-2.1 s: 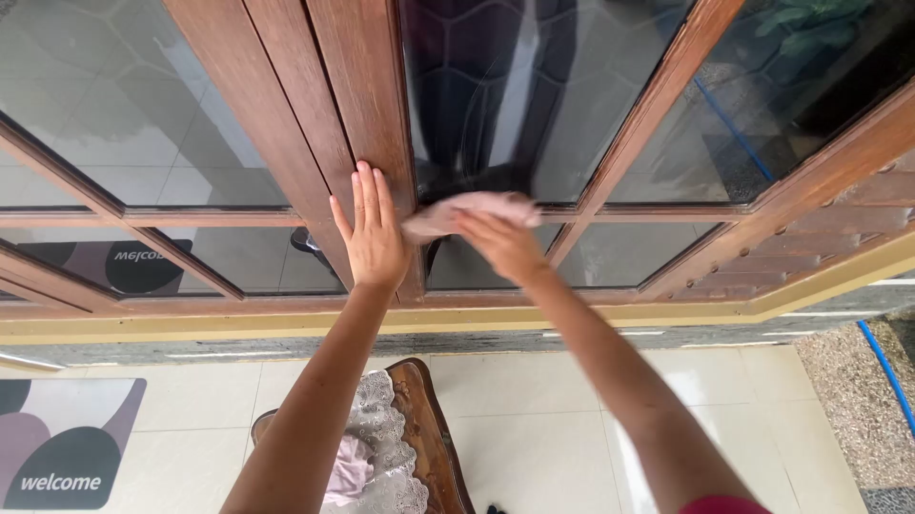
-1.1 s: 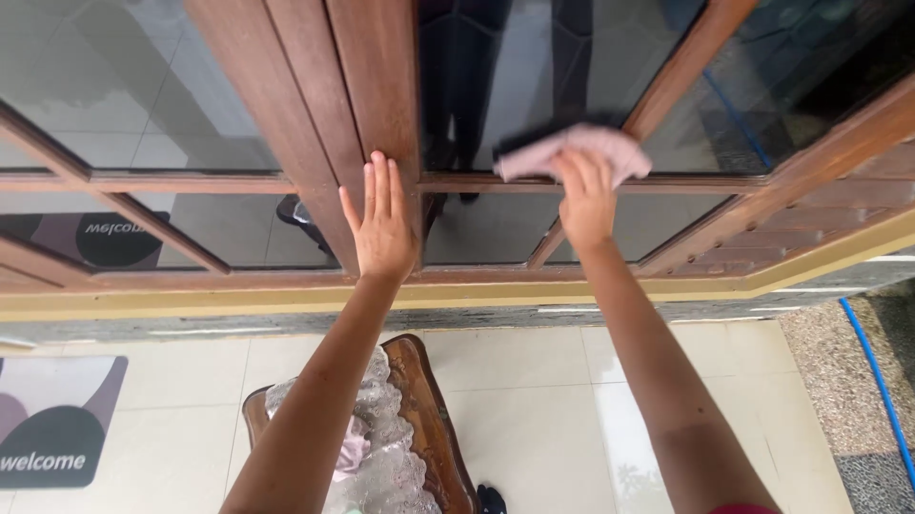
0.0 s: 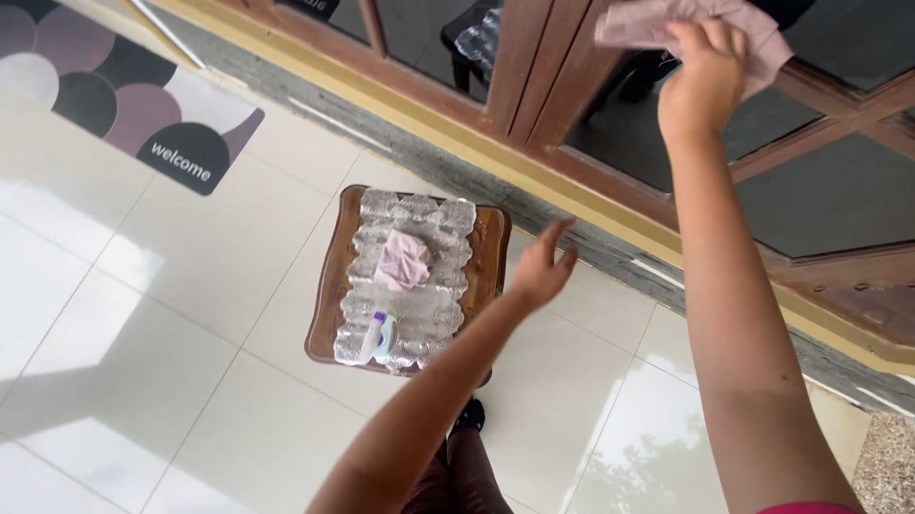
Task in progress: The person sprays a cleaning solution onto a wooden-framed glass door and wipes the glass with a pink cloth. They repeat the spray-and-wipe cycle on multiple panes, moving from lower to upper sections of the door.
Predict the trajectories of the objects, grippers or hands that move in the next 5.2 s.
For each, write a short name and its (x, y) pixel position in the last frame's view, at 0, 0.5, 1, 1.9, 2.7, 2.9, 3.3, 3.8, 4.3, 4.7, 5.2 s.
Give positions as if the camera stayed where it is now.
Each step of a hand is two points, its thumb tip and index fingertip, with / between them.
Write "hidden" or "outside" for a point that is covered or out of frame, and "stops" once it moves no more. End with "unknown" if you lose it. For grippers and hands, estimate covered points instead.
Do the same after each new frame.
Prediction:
pink wiping cloth: (693, 31) (430, 425) (372, 394) (373, 388) (387, 353) (388, 341) (441, 333) (623, 317) (713, 231) (711, 214) (686, 223)
spray bottle with purple nozzle: (377, 337) (377, 337) (377, 337) (401, 325) (430, 330) (438, 332) (493, 357) (674, 387) (814, 324) (810, 274) (818, 260)
left hand: (576, 249)/(570, 219) (432, 386)/(435, 387) (378, 384)/(366, 328) (384, 369)/(398, 318) (383, 348)/(387, 338) (393, 338)/(394, 334) (433, 325)/(440, 309) (605, 317)/(620, 295) (698, 210)/(744, 177) (706, 192)/(738, 156) (683, 206)/(667, 199)
right hand: (694, 59)/(672, 27) (435, 419)/(432, 396) (380, 376)/(410, 324) (391, 348)/(394, 323) (412, 331)/(437, 316) (423, 330)/(444, 322) (481, 339)/(499, 329) (655, 357)/(672, 350) (783, 288)/(808, 284) (784, 240)/(801, 239) (797, 221)/(800, 230)

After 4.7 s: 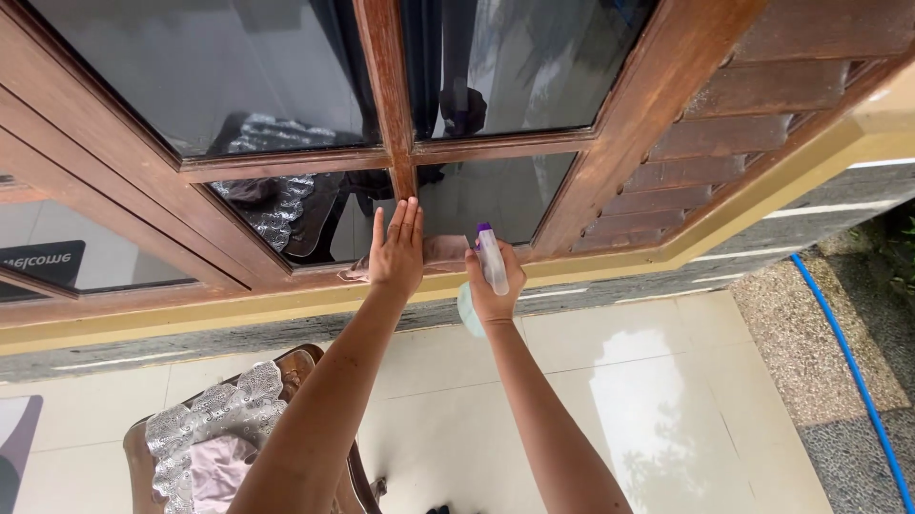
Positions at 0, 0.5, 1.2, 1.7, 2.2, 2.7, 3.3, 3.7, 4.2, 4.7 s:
pink wiping cloth: (433, 254) (427, 270) (422, 271) (441, 323) (298, 272) (269, 262) (267, 265) (268, 267) (279, 262) (259, 403)
spray bottle with purple nozzle: (486, 273) (495, 253) (480, 276) (515, 262) (431, 269) (312, 274) (314, 282) (404, 266) (376, 274) (276, 443)
left hand: (417, 241)/(416, 203) (412, 261)/(401, 261) (400, 282)/(398, 268) (418, 328)/(423, 321) (272, 273)/(251, 233) (251, 252)/(243, 215) (244, 255)/(242, 217) (243, 257)/(246, 224) (252, 259)/(252, 234) (261, 402)/(262, 396)
right hand: (471, 250)/(482, 242) (476, 228)/(487, 231) (462, 257)/(473, 256) (500, 239)/(513, 238) (414, 249)/(429, 241) (296, 252)/(312, 250) (302, 266)/(316, 263) (393, 243)/(408, 249) (367, 247)/(383, 240) (264, 430)/(272, 409)

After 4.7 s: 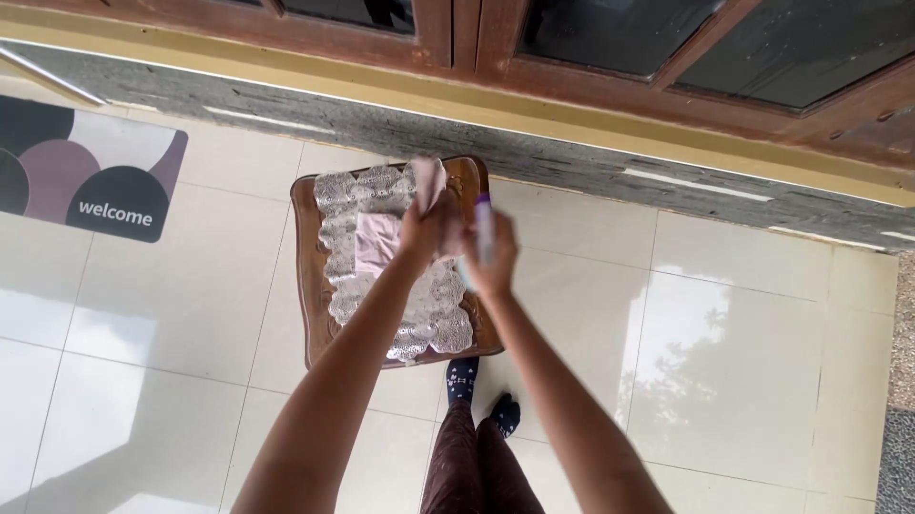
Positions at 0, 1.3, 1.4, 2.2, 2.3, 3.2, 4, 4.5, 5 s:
pink wiping cloth: (435, 203) (580, 197) (596, 201) (722, 205) (740, 221) (883, 23) (800, 26) outside outside
spray bottle with purple nozzle: (482, 240) (421, 310) (421, 310) (421, 310) (421, 310) (421, 310) hidden hidden hidden
left hand: (441, 202)/(434, 197) (575, 178)/(599, 187) (583, 181)/(599, 187) (704, 239)/(708, 196) (714, 219)/(721, 196) (687, 69)/(719, 4) (692, 81)/(710, 12) (688, 84)/(704, 20) (661, 94)/(685, 41)
right hand: (464, 226)/(476, 207) (593, 224)/(616, 182) (624, 222)/(652, 203) (732, 208)/(702, 195) (743, 214)/(718, 196) (876, 16)/outside (793, 42)/(808, 18) outside (892, 4)/(892, 2)

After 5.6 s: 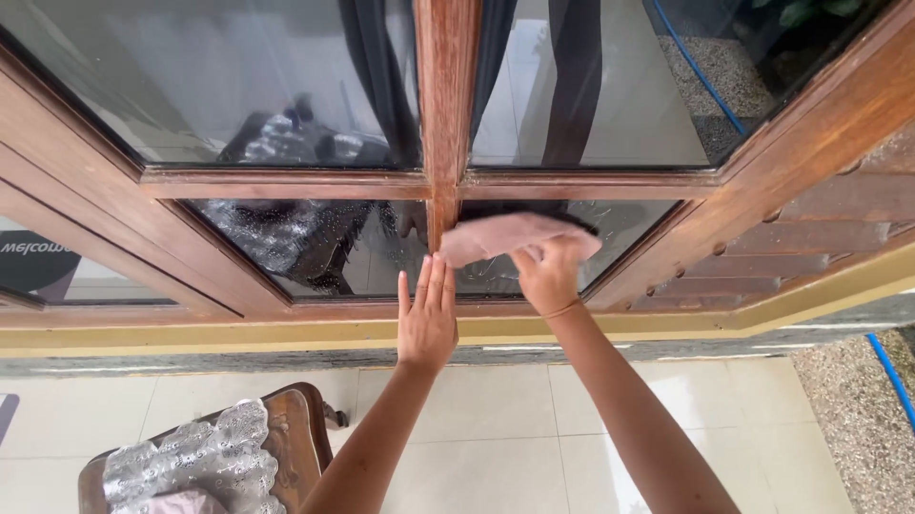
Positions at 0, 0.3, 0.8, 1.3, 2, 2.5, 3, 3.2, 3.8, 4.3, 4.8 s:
pink wiping cloth: (515, 237) (512, 253) (507, 253) (504, 270) (503, 222) (554, 257) (546, 282) (602, 225) (587, 232) (605, 248) (542, 309)
left hand: (442, 304)/(441, 261) (439, 306)/(444, 262) (440, 304)/(443, 258) (439, 311)/(444, 266) (439, 308)/(441, 262) (430, 319)/(440, 275) (437, 313)/(441, 267) (441, 318)/(440, 271) (445, 319)/(438, 267) (439, 326)/(437, 273) (432, 326)/(435, 276)
right hand: (508, 245)/(511, 244) (508, 254)/(509, 253) (506, 254)/(505, 245) (504, 266)/(501, 265) (513, 235)/(514, 237) (560, 262)/(561, 252) (547, 290)/(556, 288) (622, 221)/(627, 215) (615, 244)/(616, 234) (630, 243)/(636, 222) (550, 304)/(548, 296)

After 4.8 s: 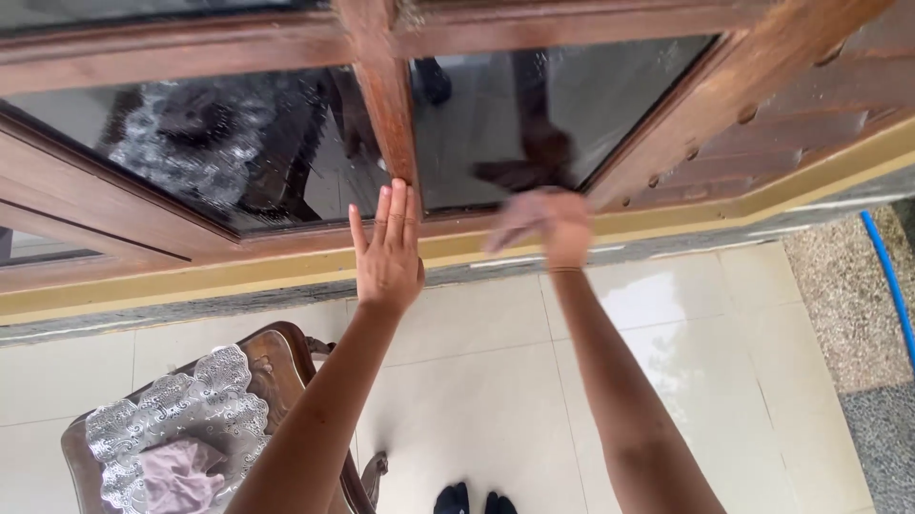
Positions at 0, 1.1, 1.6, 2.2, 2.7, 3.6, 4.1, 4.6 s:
pink wiping cloth: (529, 216) (480, 155) (462, 219) (438, 163) (457, 216) (547, 198) (493, 78) (444, 223)
right hand: (538, 209)/(535, 201) (520, 166)/(515, 136) (471, 214)/(463, 206) (449, 170)/(437, 163) (451, 218)/(441, 210) (571, 209)/(565, 190) (543, 107)/(547, 66) (450, 228)/(442, 221)

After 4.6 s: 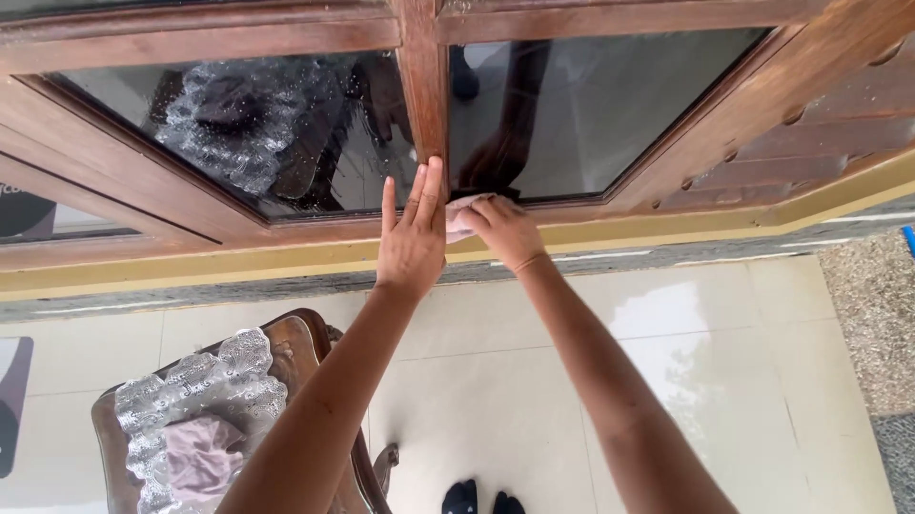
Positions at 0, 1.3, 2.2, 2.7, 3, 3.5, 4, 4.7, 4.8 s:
pink wiping cloth: (469, 216) (652, 75) (556, 208) (532, 194) (567, 177) (541, 211) (465, 114) (574, 194) (512, 173)
left hand: (427, 225)/(434, 183) (435, 210)/(430, 141) (437, 221)/(425, 143) (442, 220)/(429, 142) (442, 222)/(428, 141) (435, 228)/(438, 159) (411, 231)/(420, 182) (418, 222)/(426, 165) (418, 219)/(431, 162)
right hand: (475, 221)/(467, 213) (695, 97)/(703, 44) (565, 200)/(563, 196) (560, 197)/(550, 180) (599, 189)/(591, 168) (559, 224)/(559, 200) (502, 132)/(496, 100) (606, 200)/(601, 178) (550, 182)/(542, 158)

